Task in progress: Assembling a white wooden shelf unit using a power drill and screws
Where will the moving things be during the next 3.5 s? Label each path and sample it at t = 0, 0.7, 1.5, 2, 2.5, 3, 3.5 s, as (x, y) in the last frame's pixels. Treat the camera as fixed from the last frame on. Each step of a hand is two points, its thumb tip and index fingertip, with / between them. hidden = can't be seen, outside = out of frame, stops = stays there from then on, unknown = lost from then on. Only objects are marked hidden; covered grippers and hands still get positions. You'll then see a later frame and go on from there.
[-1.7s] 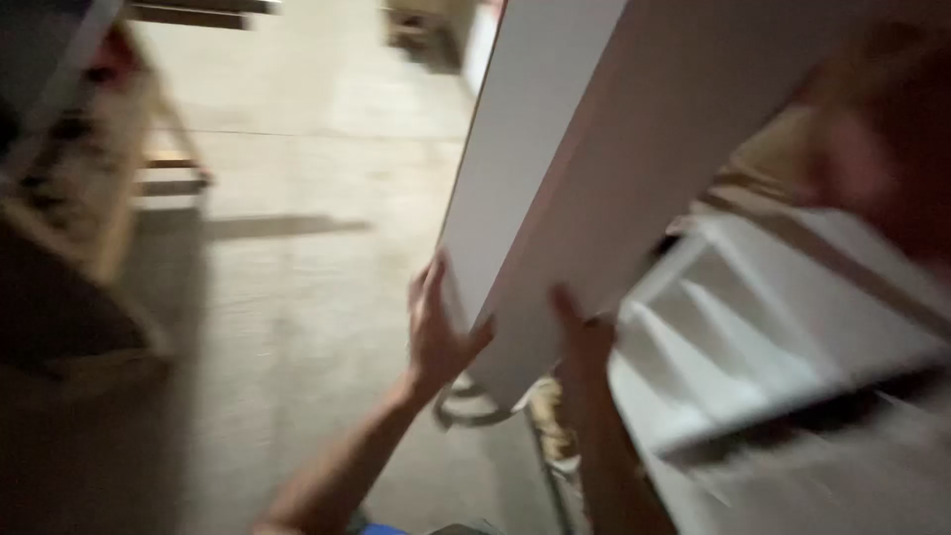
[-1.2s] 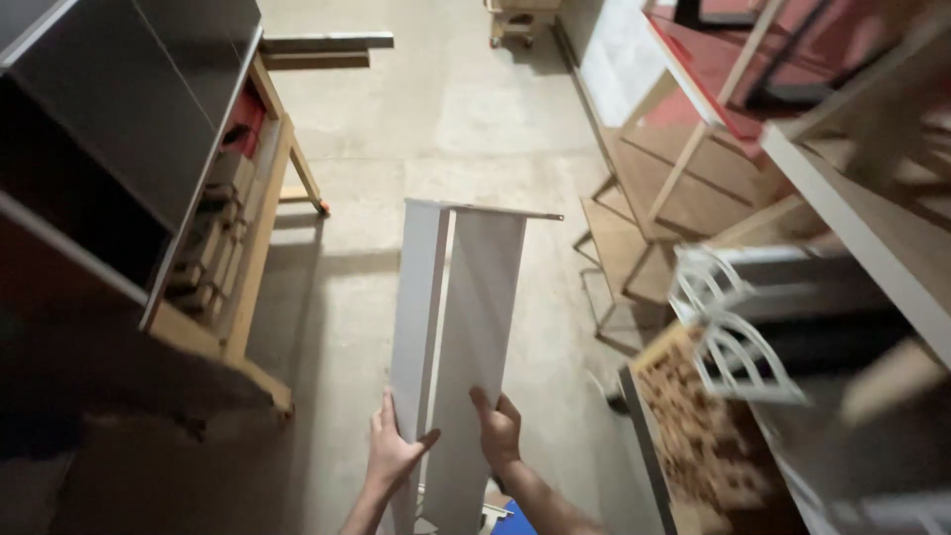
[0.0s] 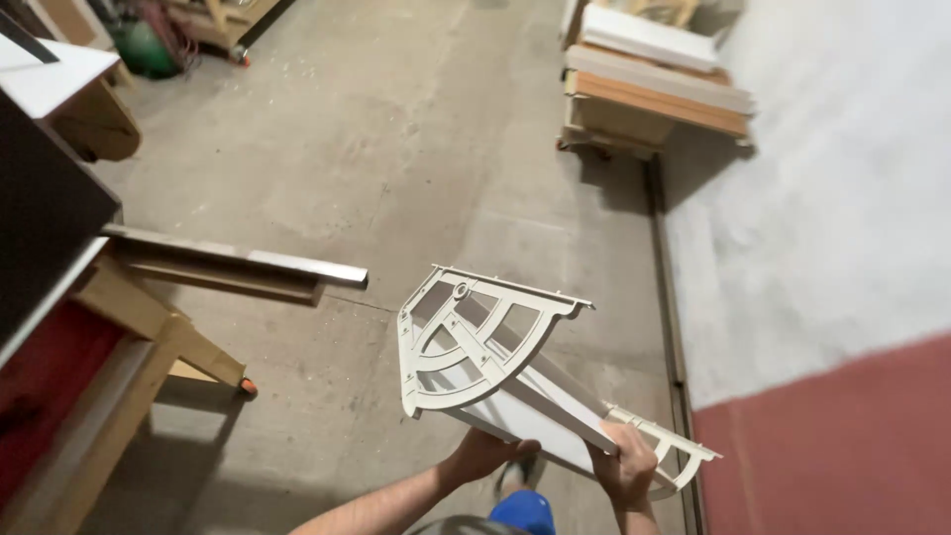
white shelf rack with curved plastic ends: (528, 394) (476, 145) outside outside outside outside outside
left hand: (537, 447)/(524, 423) (467, 169)/(462, 176) outside outside outside outside outside
right hand: (589, 435)/(596, 432) (484, 118)/(489, 109) outside outside outside outside outside

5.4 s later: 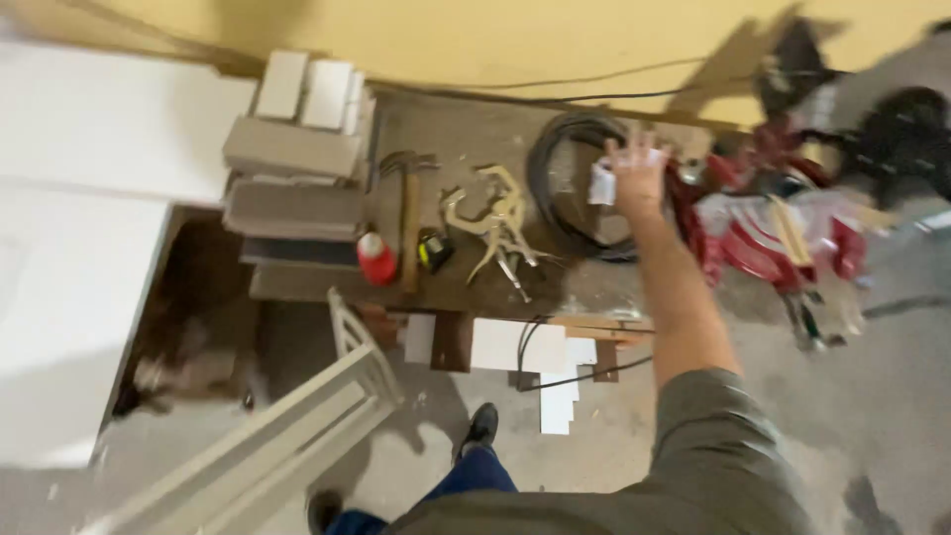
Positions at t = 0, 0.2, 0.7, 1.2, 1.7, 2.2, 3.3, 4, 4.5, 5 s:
white shelf rack with curved plastic ends: (223, 483) outside outside outside outside outside outside outside outside outside
crumpled white paper wipe: (612, 178) (614, 157) (442, 428) (389, 509) (463, 419) hidden (419, 474) (544, 450) (834, 417) (840, 255)
left hand: outside/(212, 514) outside outside outside outside outside outside outside unknown
right hand: (622, 188)/(615, 141) (615, 188)/(617, 139) (483, 418)/(466, 409) (402, 509)/(396, 513) (485, 441)/(459, 438) (420, 480)/(411, 469) (413, 479)/(407, 476) (557, 439)/(557, 443) (841, 403)/(842, 406) (762, 419)/(751, 411)

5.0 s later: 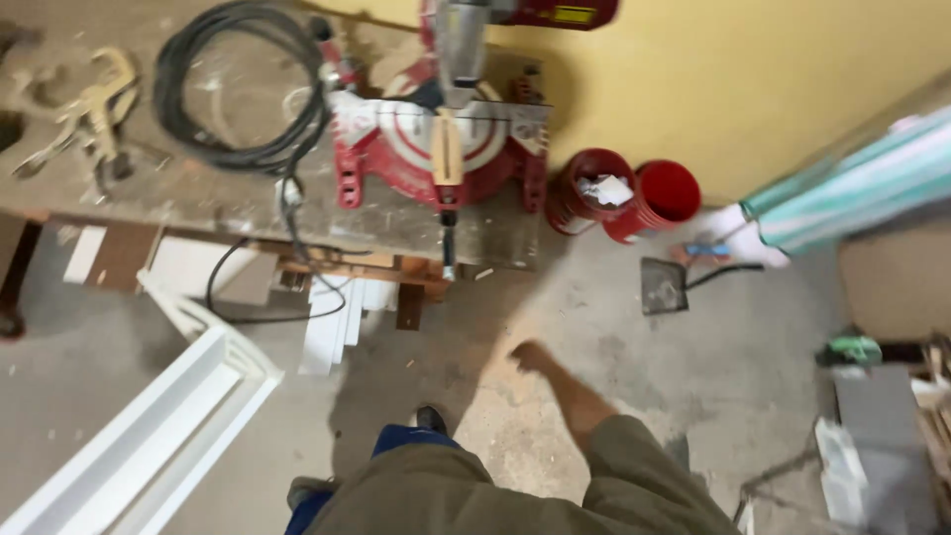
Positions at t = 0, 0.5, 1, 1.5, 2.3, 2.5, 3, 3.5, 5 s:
right hand: (518, 361)/(513, 353) outside outside outside outside outside outside outside outside

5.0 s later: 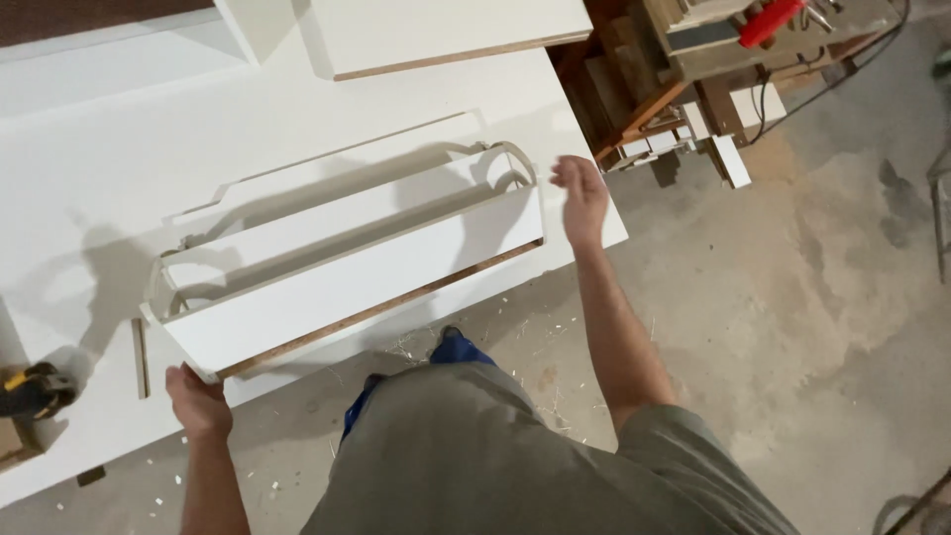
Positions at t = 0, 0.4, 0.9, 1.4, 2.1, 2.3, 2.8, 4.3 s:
white shelf rack with curved plastic ends: (354, 265) (352, 262) (353, 260) (358, 262) (373, 252) (383, 254) (389, 248) (320, 277)
left hand: (182, 370)/(195, 351) (237, 367)/(239, 382) (226, 359)/(230, 375) (241, 368)/(233, 379) (238, 379)/(226, 376) (233, 379)/(220, 372) (233, 384)/(223, 375) (195, 275)/(195, 254)
right hand: (558, 171)/(551, 166) (539, 254)/(543, 248) (538, 250)/(538, 256) (537, 251)/(539, 256) (539, 255)/(538, 248) (534, 254)/(536, 247) (537, 253)/(538, 249) (180, 333)/(171, 322)

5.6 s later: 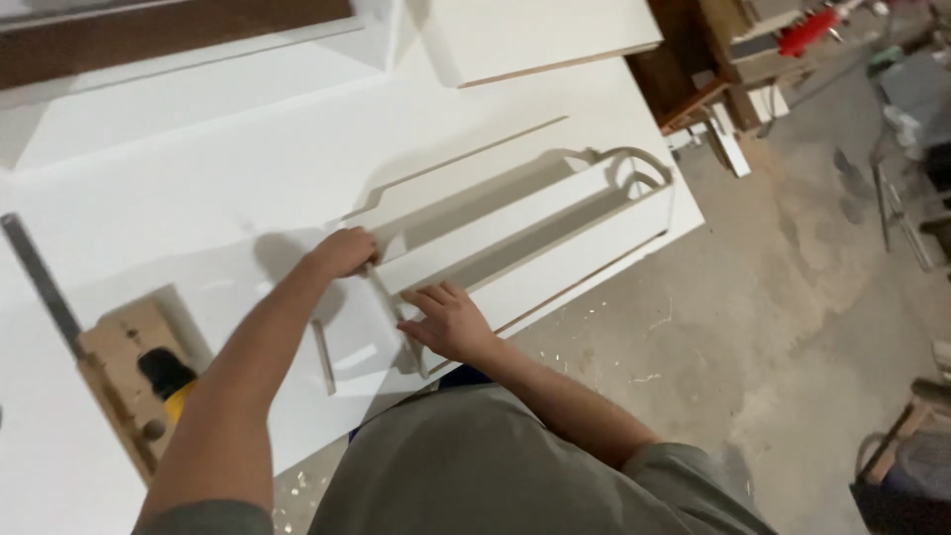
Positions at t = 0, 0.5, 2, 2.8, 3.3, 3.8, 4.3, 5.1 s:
white shelf rack with curved plastic ends: (523, 260) (528, 253) (549, 236) (543, 247) (531, 246) (540, 251) (524, 256) (522, 258)
left hand: (367, 270)/(370, 265) (541, 185)/(531, 182) (493, 173)/(471, 162) (367, 272)/(371, 290) (354, 264)/(353, 281) (383, 277)/(384, 278) (376, 289)/(381, 288) (375, 320)/(370, 330)
right hand: (406, 319)/(405, 295) (663, 190)/(669, 179) (648, 162)/(645, 157) (632, 146)/(642, 149) (638, 133)/(642, 142) (670, 138)/(647, 150) (626, 169)/(618, 177) (635, 146)/(631, 148)

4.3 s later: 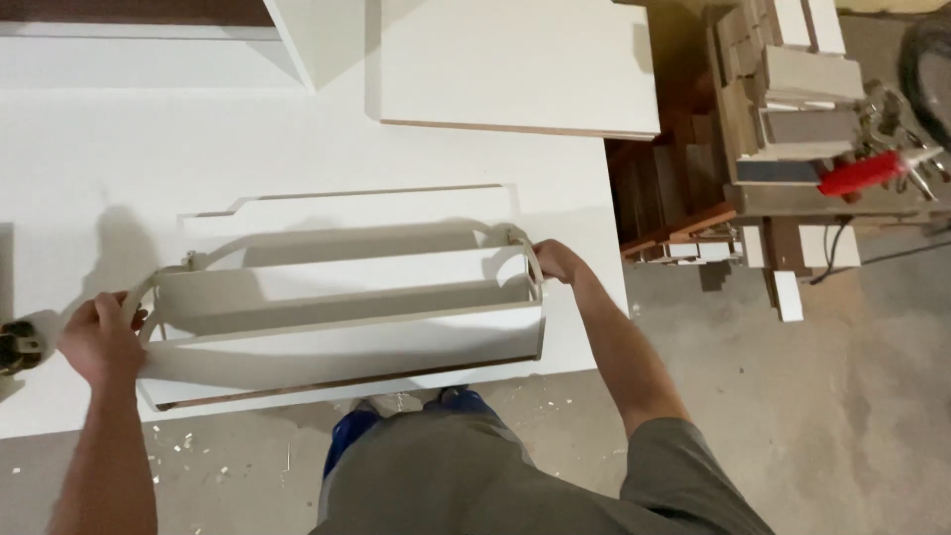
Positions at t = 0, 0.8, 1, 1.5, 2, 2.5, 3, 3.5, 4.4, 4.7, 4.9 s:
white shelf rack with curved plastic ends: (345, 320) (381, 320) (391, 309) (376, 316) stops
yellow and black cordless drill: (18, 348) (18, 348) (18, 348) (18, 348) (18, 348) (18, 348) outside outside outside outside outside
left hand: (102, 300)/(132, 299) (166, 328)/(167, 336) (176, 330)/(183, 333) (182, 441)/(190, 432) outside outside outside outside outside outside outside
right hand: (528, 264)/(522, 269) (574, 241)/(573, 241) (567, 258)/(566, 254) (385, 400)/(378, 409) outside outside outside outside outside outside outside

